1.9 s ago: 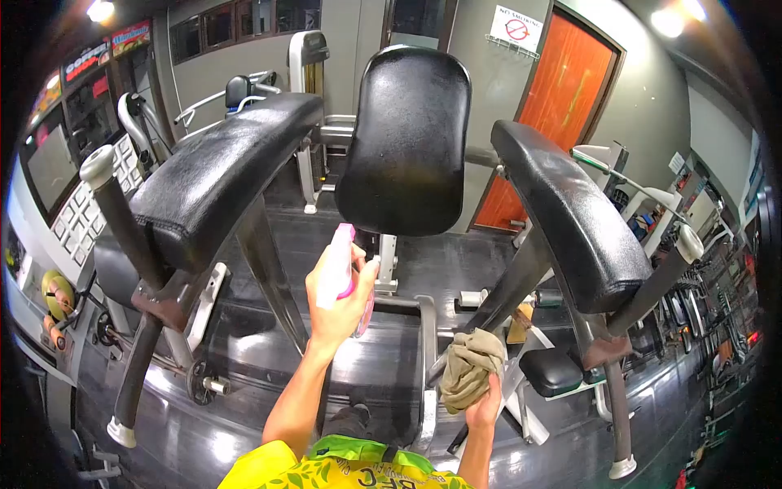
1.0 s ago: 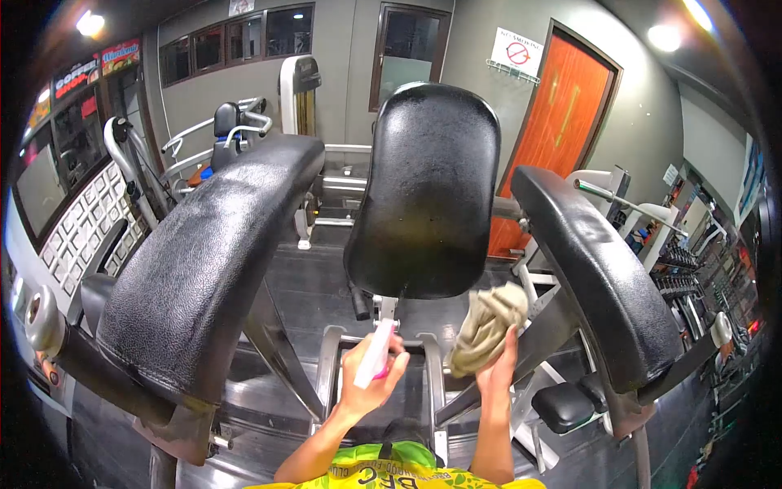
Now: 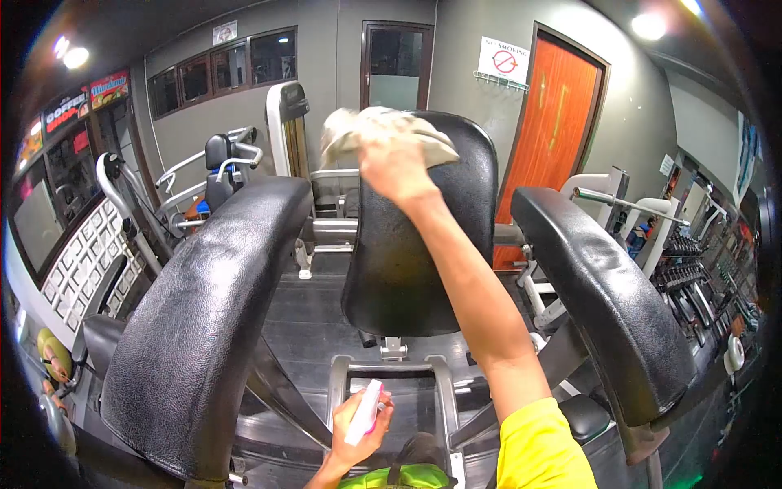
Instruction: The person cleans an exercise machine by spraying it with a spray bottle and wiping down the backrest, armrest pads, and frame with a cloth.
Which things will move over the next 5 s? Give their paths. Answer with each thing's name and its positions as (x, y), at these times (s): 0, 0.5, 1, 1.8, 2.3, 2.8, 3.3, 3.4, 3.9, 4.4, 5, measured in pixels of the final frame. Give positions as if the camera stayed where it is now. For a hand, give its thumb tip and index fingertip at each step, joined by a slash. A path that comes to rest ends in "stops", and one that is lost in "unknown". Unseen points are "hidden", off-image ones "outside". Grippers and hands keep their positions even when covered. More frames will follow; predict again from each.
spray bottle with white and pink head: (365, 413) (360, 408) (363, 414) (353, 416) (372, 406) (376, 396) (358, 392) (355, 396) (389, 400) (368, 410) (356, 412)
beige cleaning cloth: (385, 132) (466, 145) (361, 154) (449, 148) (426, 170) (414, 146) (448, 145) (472, 152) (356, 167) (383, 134) (427, 128)
left hand: (390, 410)/(387, 396) (383, 406)/(379, 391) (387, 411)/(383, 400) (376, 412)/(373, 405) (395, 404)/(391, 394) (398, 396)/(395, 384) (375, 391)/(377, 380) (373, 395)/(374, 385) (409, 398)/(411, 388) (390, 408)/(388, 399) (373, 410)/(372, 401)
right hand: (367, 146)/(362, 133) (500, 142)/(497, 131) (365, 148)/(347, 133) (469, 112)/(460, 101) (446, 111)/(438, 90) (419, 121)/(422, 104) (467, 138)/(461, 115) (491, 144)/(493, 122) (384, 170)/(362, 161) (393, 152)/(387, 139) (436, 151)/(430, 131)

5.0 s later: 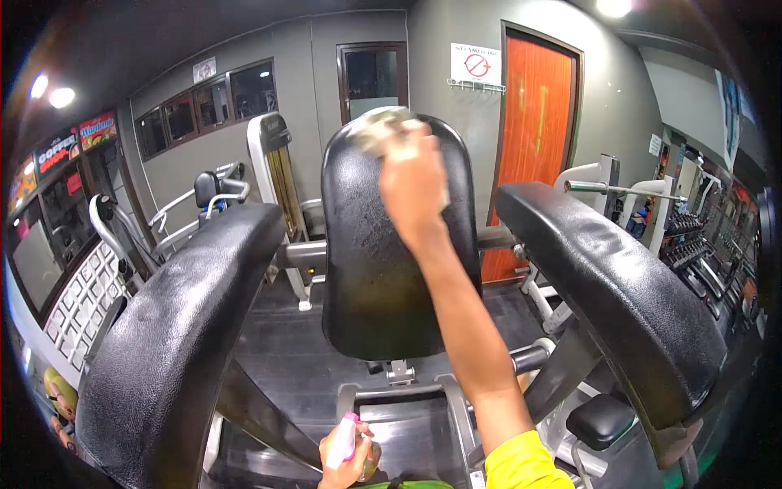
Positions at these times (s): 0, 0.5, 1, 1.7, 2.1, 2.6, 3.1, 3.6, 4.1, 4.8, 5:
spray bottle with white and pink head: (346, 443) (357, 432) (356, 432) (348, 435) (355, 434) (346, 439) (347, 443) (347, 443) (348, 446) (343, 455) (335, 458)
beige cleaning cloth: (385, 132) (359, 129) (420, 123) (390, 116) (353, 143) (364, 145) (412, 177) (302, 232) (427, 206) (406, 235) (427, 216)
left hand: (364, 439)/(363, 429) (376, 429)/(367, 410) (378, 429)/(370, 406) (368, 431)/(369, 423) (376, 432)/(371, 409) (366, 437)/(368, 429) (367, 447)/(371, 435) (368, 445)/(366, 433) (359, 432)/(372, 447) (363, 454)/(368, 447) (356, 455)/(355, 445)
right hand: (397, 155)/(389, 135) (389, 151)/(386, 138) (438, 143)/(430, 117) (403, 136)/(396, 124) (384, 161)/(371, 147) (378, 162)/(371, 149) (445, 188)/(423, 162) (317, 235)/(309, 229) (455, 217)/(435, 195) (430, 242)/(416, 225) (442, 232)/(437, 208)

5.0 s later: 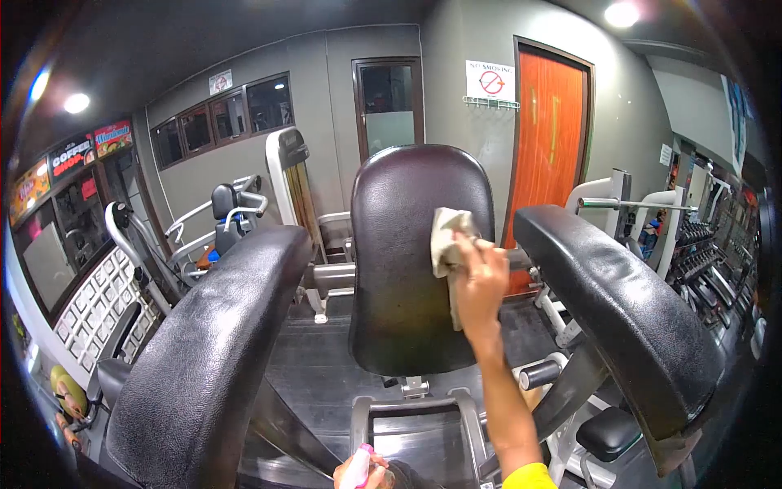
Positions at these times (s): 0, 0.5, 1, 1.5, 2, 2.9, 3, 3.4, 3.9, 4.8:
spray bottle with white and pink head: (358, 468) (361, 459) (364, 461) (376, 458) (368, 460) (373, 456) (371, 454) (374, 448) (375, 454) (359, 465)
beige cleaning cloth: (451, 244) (358, 276) (411, 259) (444, 295) (382, 277) (486, 198) (472, 167) (363, 165) (382, 280) (403, 388)
left hand: (378, 465)/(378, 455) (382, 456)/(379, 442) (384, 459)/(387, 456) (398, 456)/(398, 441) (387, 460)/(387, 442) (394, 455)/(394, 446) (388, 453)/(390, 440) (391, 445)/(391, 436) (393, 453)/(390, 442) (377, 458)/(372, 447)
right hand: (465, 259)/(460, 237) (384, 277)/(370, 268) (426, 282)/(415, 265) (460, 298)/(455, 282) (386, 298)/(373, 287) (487, 168)/(483, 155) (470, 151)/(462, 135) (357, 177)/(352, 163) (345, 297)/(348, 289) (401, 380)/(399, 374)

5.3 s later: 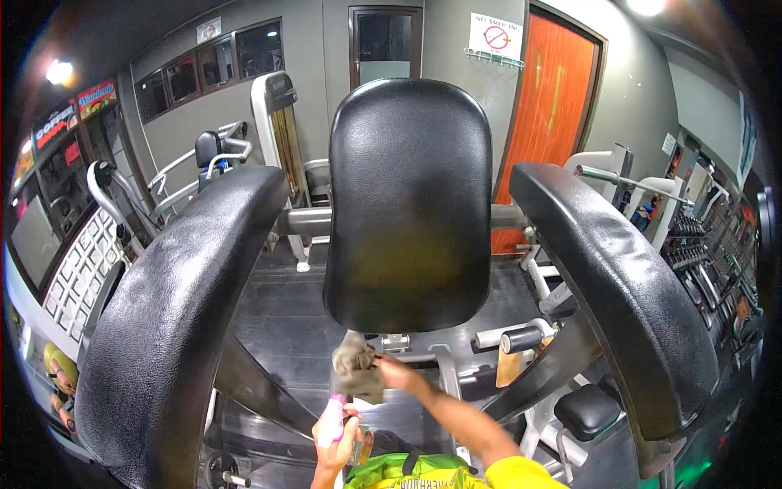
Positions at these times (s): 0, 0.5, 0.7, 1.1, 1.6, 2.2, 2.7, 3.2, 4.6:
spray bottle with white and pink head: (336, 424) (335, 429) (340, 426) (357, 419) (364, 422) (366, 422) (360, 417) (341, 425) (337, 426)
beige cleaning cloth: (357, 370) (380, 354) (446, 344) (498, 276) (495, 85) (495, 265) (463, 179) (442, 229) (342, 277)
left hand: (355, 419)/(351, 409) (352, 425)/(343, 405) (357, 422)/(351, 405) (376, 418)/(374, 405) (390, 424)/(388, 412) (389, 425)/(390, 414) (383, 418)/(382, 406) (361, 425)/(359, 411) (358, 424)/(355, 411)
right hand: (371, 363)/(364, 366) (402, 342)/(395, 335) (464, 330)/(451, 320) (491, 293)/(493, 284) (510, 100)/(511, 79) (495, 282)/(494, 276) (463, 199)/(466, 181) (450, 256)/(443, 240) (345, 302)/(332, 286)

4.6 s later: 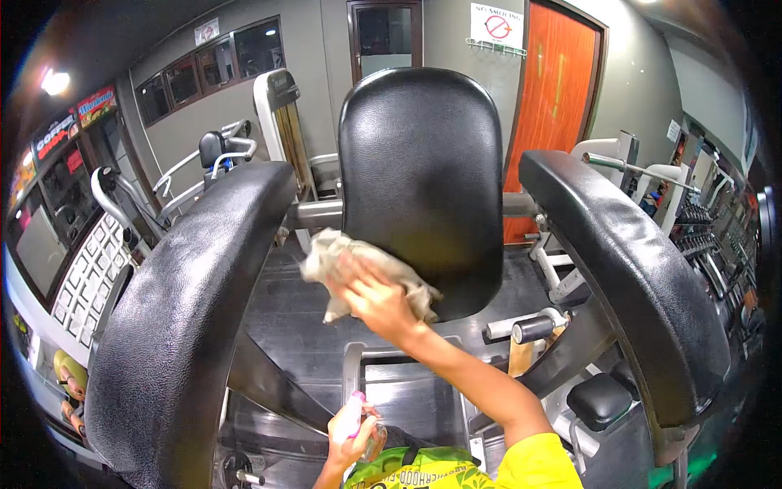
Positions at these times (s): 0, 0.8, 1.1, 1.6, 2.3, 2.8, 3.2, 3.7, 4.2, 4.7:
spray bottle with white and pink head: (352, 421) (359, 416) (358, 415) (358, 417) (365, 407) (363, 404) (357, 406) stops
beige cleaning cloth: (354, 269) (441, 232) (431, 222) (375, 235) (452, 265) (412, 213) (461, 217) (460, 246) (436, 239) (431, 244)
left hand: (373, 418)/(370, 405) (379, 413)/(378, 402) (377, 412)/(375, 401) (378, 415)/(376, 403) (387, 405)/(383, 392) (382, 402)/(380, 391) (378, 404)/(374, 393) (372, 402)/(370, 386) (372, 402)/(370, 391) (378, 405)/(376, 394)
right hand: (358, 295)/(345, 279) (458, 162)/(445, 143) (435, 237)/(434, 191) (396, 267)/(382, 245) (454, 194)/(432, 190) (399, 228)/(429, 171) (471, 232)/(463, 196) (479, 263)/(462, 231) (448, 263)/(443, 232) (442, 271)/(444, 263)

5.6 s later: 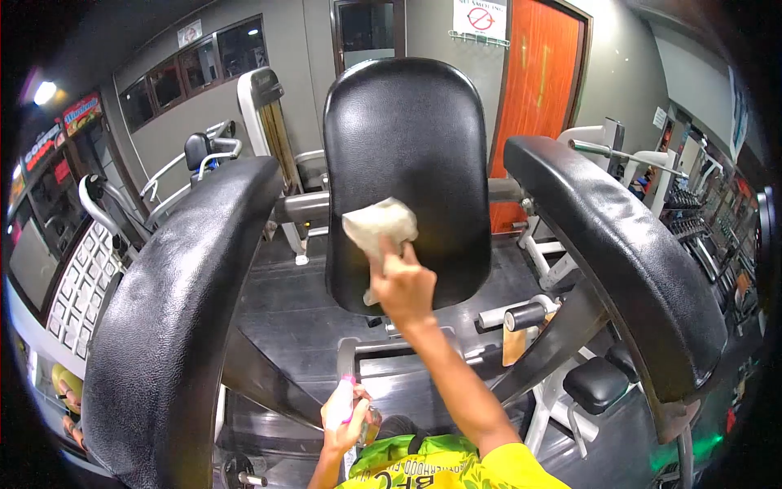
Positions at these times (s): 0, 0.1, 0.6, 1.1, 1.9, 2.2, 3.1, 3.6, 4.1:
spray bottle with white and pink head: (345, 406) (343, 407) (339, 412) (328, 415) (335, 419) (339, 417) (355, 414) stops
beige cleaning cloth: (380, 230) (356, 259) (357, 259) (362, 348) (378, 335) (359, 242) (400, 243) (389, 338) (413, 298)
left hand: (363, 402)/(362, 388) (361, 403)/(360, 390) (358, 409)/(355, 395) (347, 410)/(342, 397) (355, 414)/(352, 403) (359, 410)/(357, 399) (375, 410)/(372, 400) stops
right hand: (377, 264)/(385, 245) (364, 289)/(364, 273) (364, 282)/(366, 267) (365, 353)/(357, 337) (386, 345)/(380, 336) (366, 275)/(370, 259) (396, 282)/(398, 273) (390, 348)/(396, 339) (410, 328)/(415, 328)

